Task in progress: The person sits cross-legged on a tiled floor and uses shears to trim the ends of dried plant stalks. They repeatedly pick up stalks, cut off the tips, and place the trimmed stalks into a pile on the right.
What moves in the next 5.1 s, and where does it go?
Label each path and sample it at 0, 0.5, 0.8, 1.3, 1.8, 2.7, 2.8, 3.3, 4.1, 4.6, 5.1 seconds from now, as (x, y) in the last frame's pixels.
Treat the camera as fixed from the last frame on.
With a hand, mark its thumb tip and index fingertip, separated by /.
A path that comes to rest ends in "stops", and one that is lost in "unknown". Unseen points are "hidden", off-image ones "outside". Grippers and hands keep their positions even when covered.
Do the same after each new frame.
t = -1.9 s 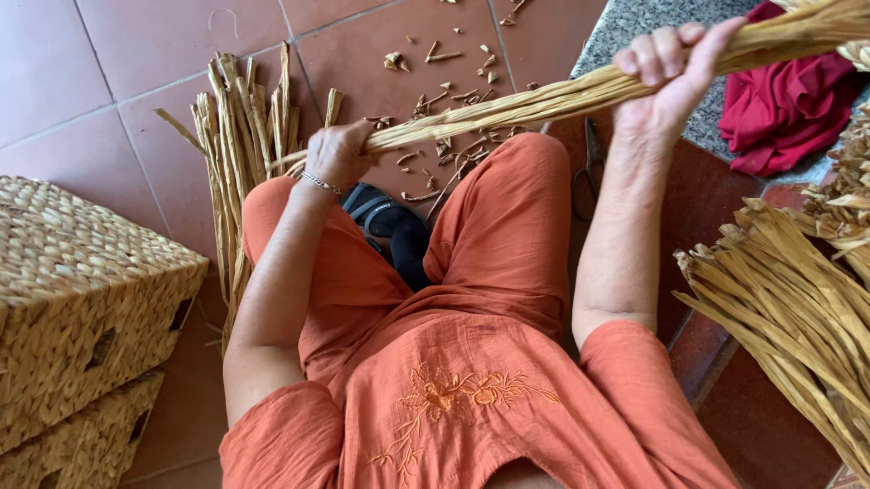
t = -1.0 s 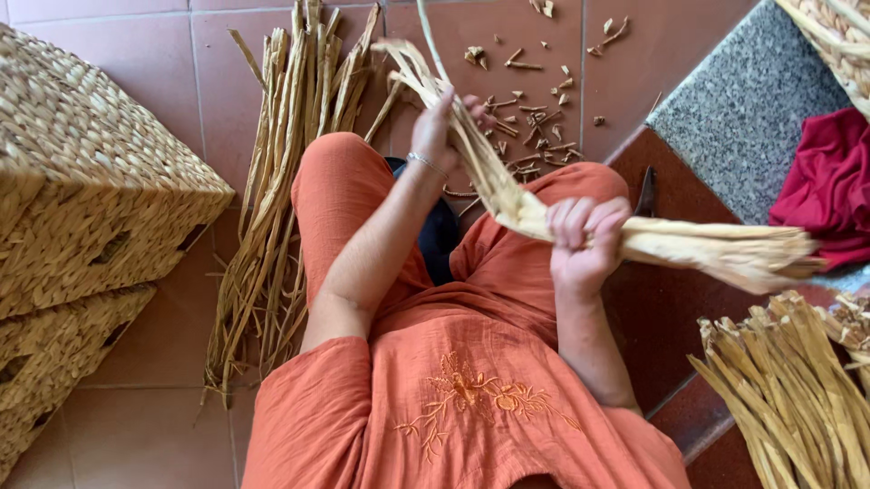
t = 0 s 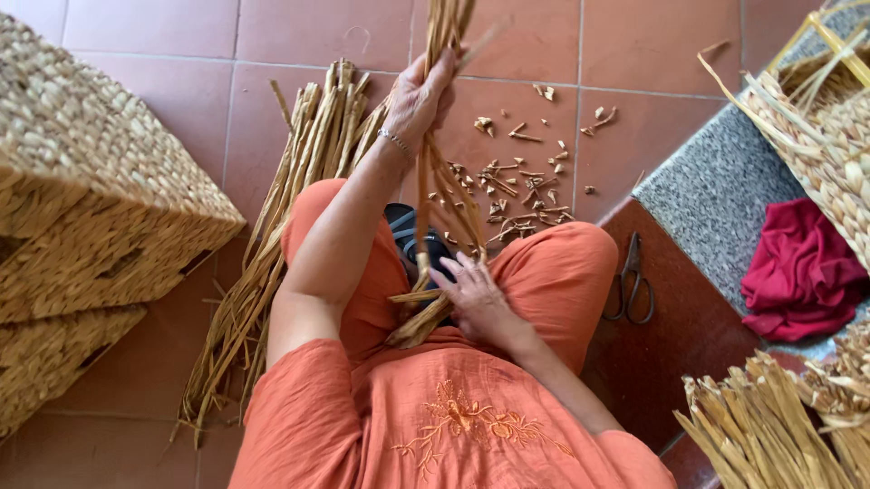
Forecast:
dark metal shears: (631, 278) (631, 278) (631, 278) (641, 300) (612, 276) (543, 260) (554, 260) (547, 259) (557, 258) (555, 248) (552, 251)
small bunch of long dried stalks: (438, 183) (445, 215) (447, 232) (450, 238) (449, 237) (446, 244) (448, 244) (435, 241) stops
left hand: (447, 59)/(466, 60) (484, 164)/(486, 165) (487, 185)/(484, 183) (488, 189)/(485, 188) (478, 181)/(478, 188) (481, 200)/(480, 201) (482, 202)/(480, 201) (461, 188)/(461, 189) (466, 204)/(466, 206) (458, 207)/(458, 214) (460, 213)/(461, 213)
right hand: (468, 299)/(435, 267) (604, 298)/(628, 287) (604, 312)/(633, 300) (612, 299)/(635, 289) (581, 271)/(536, 242) (510, 255)/(489, 244) (532, 250)/(500, 240) (517, 255)/(501, 225) (518, 251)/(502, 233) (510, 241)/(511, 214) (513, 241)/(498, 232)

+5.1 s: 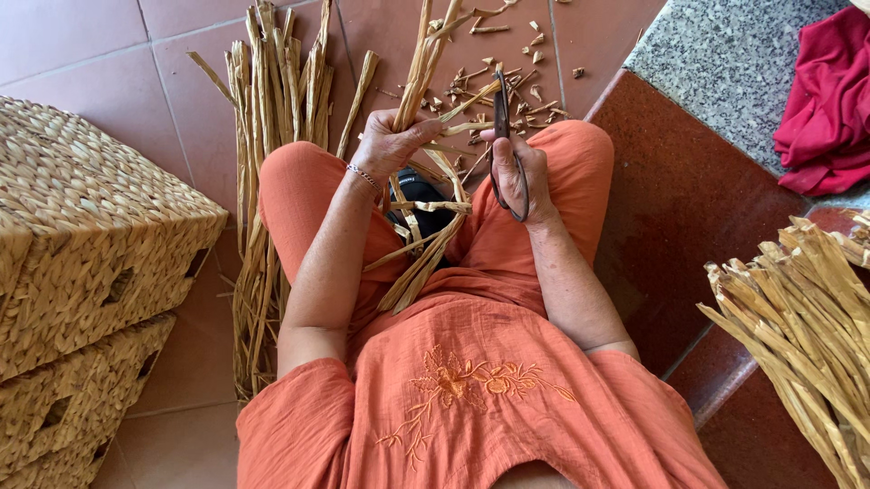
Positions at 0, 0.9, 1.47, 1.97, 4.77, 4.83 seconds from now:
dark metal shears: (504, 140) (514, 134) (534, 123) (546, 126) (629, 176) (629, 176)
small bunch of long dried stalks: (416, 168) (415, 174) (417, 175) (419, 180) (753, 214) (767, 267)
left hand: (435, 125)/(437, 125) (428, 155)/(430, 151) (428, 160)/(431, 158) (429, 173)/(431, 169) (497, 203)/(502, 176) (493, 214)/(501, 187)
right hand: (499, 141)/(484, 135) (511, 133)/(492, 105) (547, 117)/(508, 112) (526, 131)/(529, 87) unknown

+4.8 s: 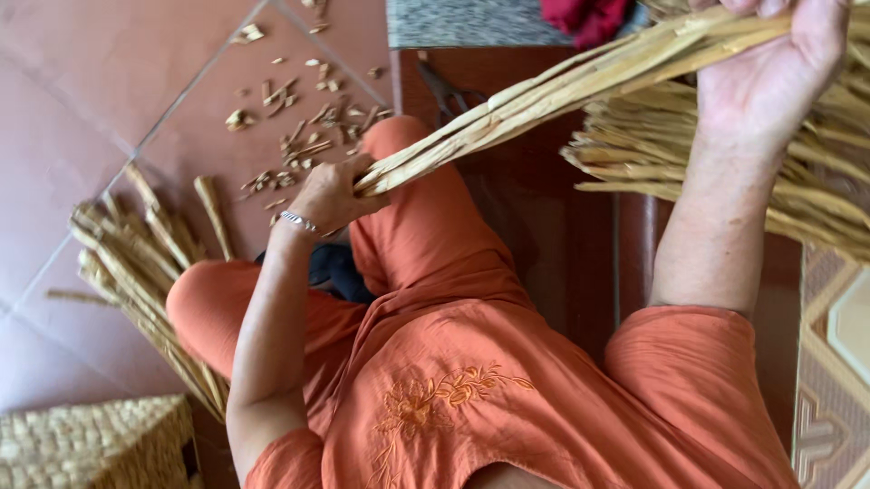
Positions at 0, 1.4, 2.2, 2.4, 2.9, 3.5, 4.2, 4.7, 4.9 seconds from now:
small bunch of long dried stalks: (585, 79) (724, 207) hidden hidden hidden hidden hidden hidden hidden
single flat dried stalk: hidden hidden (703, 177) (617, 158) (490, 150) (461, 151) (462, 151) (471, 149) (468, 144)
left hand: (382, 202)/(372, 177) (544, 134)/(550, 141) (529, 184)/(570, 137) (477, 176)/(485, 134) (380, 200)/(378, 196) (351, 195)/(336, 174) (347, 189)/(342, 181) (389, 212)/(388, 210) (391, 212)/(376, 180)
right hand: outside (703, 244)/(708, 250) (659, 158)/(663, 169) (577, 166)/(584, 149) (430, 166)/(440, 168) (401, 170)/(410, 169) (394, 177)/(397, 173) (395, 167)/(403, 173) (390, 166)/(393, 166)

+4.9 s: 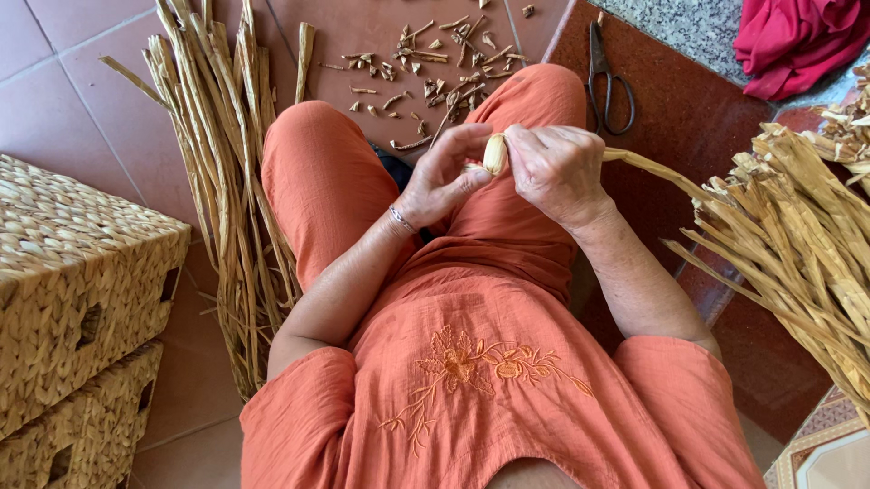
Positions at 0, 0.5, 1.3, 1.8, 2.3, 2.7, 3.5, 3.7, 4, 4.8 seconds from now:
single flat dried stalk: (595, 155) (592, 151) (602, 141) (619, 133) (602, 155) (609, 160) (623, 169) (627, 179) (609, 183) (657, 241)
left hand: (482, 177)/(484, 139) (485, 162)/(485, 134) (417, 108)/(420, 89) (438, 122)/(440, 81) (449, 123)/(449, 110) (461, 137)/(462, 133) (489, 172)/(492, 143) (480, 172)/(481, 143) (459, 161)/(464, 147) (447, 183)/(454, 177)
right hand: (510, 134)/(513, 136) (494, 139)/(508, 151) (520, 132)/(528, 102) (563, 125)/(560, 111) (529, 138)/(528, 133) (521, 139)/(520, 126) (508, 146)/(514, 157) (489, 152)/(502, 162) (480, 155)/(486, 162) (597, 197)/(609, 208)

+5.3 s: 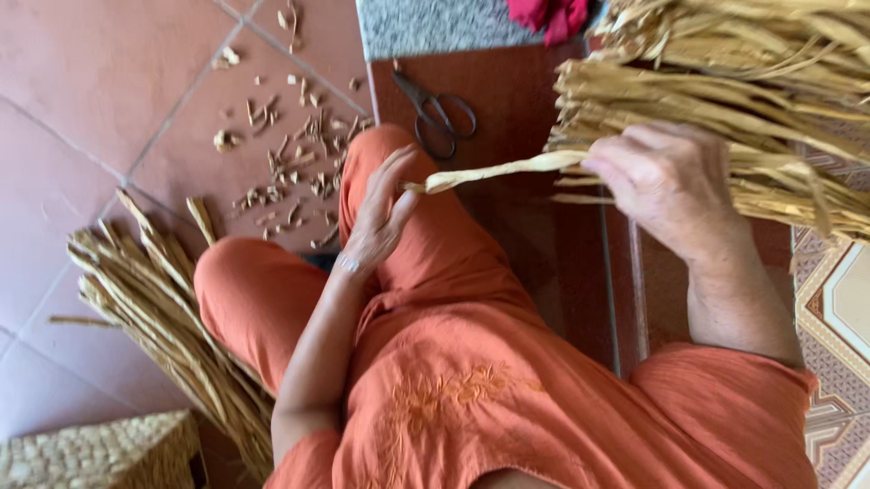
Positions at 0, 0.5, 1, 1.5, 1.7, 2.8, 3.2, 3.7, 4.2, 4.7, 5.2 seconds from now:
dark metal shears: (432, 110) (432, 110) (432, 110) (432, 110) (432, 110) (420, 34) (435, 43) (411, 33) (391, 119) (307, 195) (262, 193)
single flat dried stalk: (625, 156) (656, 175) (784, 132) hidden hidden hidden hidden hidden hidden hidden hidden
thick handful of dried stalks: hidden hidden hidden hidden hidden (207, 308) (200, 324) (206, 344) (265, 344) (261, 312) (244, 307)
left hand: (409, 198)/(405, 164) (457, 195)/(458, 194) (439, 188)/(445, 176) (292, 159)/(297, 152) (238, 131)/(241, 121) (208, 298)/(189, 309) (199, 297)/(191, 302) (231, 351)/(219, 332) (282, 364)/(254, 332) (224, 241)/(205, 227) (217, 216)/(207, 202)
right hand: (587, 157)/(598, 160) (641, 172)/(652, 178) (787, 148)/(787, 149) unknown

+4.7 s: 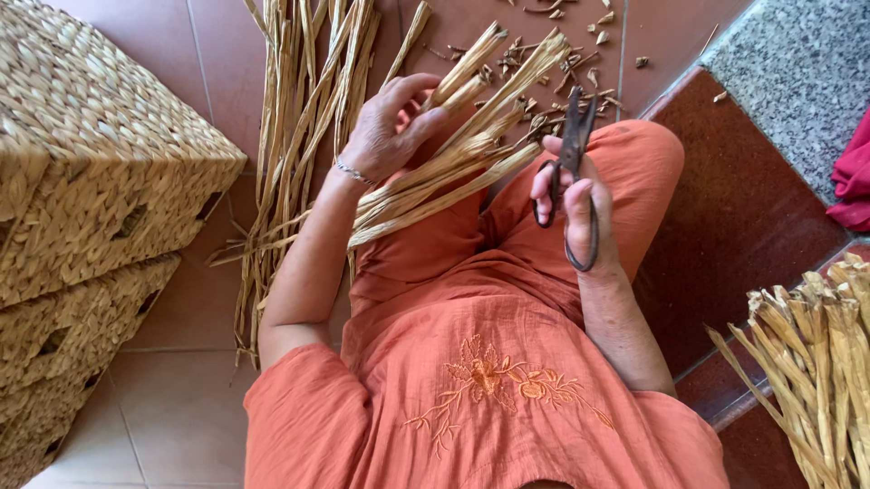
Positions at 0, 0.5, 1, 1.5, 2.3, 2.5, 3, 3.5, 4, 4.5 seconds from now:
dark metal shears: (571, 174) (545, 134) (551, 122) (549, 125) (532, 126) (529, 123) (531, 116) (551, 117) (606, 87) (578, 88)
left hand: (441, 111)/(437, 82) (473, 96)/(474, 74) (480, 89)/(508, 83) (497, 54)/(515, 42) (510, 51)/(513, 50) (508, 56)/(510, 58) (511, 63)/(513, 65) (480, 38)/(486, 43) (521, 122)/(511, 82) (506, 75)/(507, 63)
right hand: (584, 184)/(549, 139) (527, 141)/(535, 92) (539, 131)/(524, 85) (521, 128)/(546, 66) (501, 129)/(541, 68) (504, 121)/(526, 89) (512, 112)/(532, 84) (497, 148)/(527, 109) (550, 99)/(579, 71) (533, 96)/(550, 69)

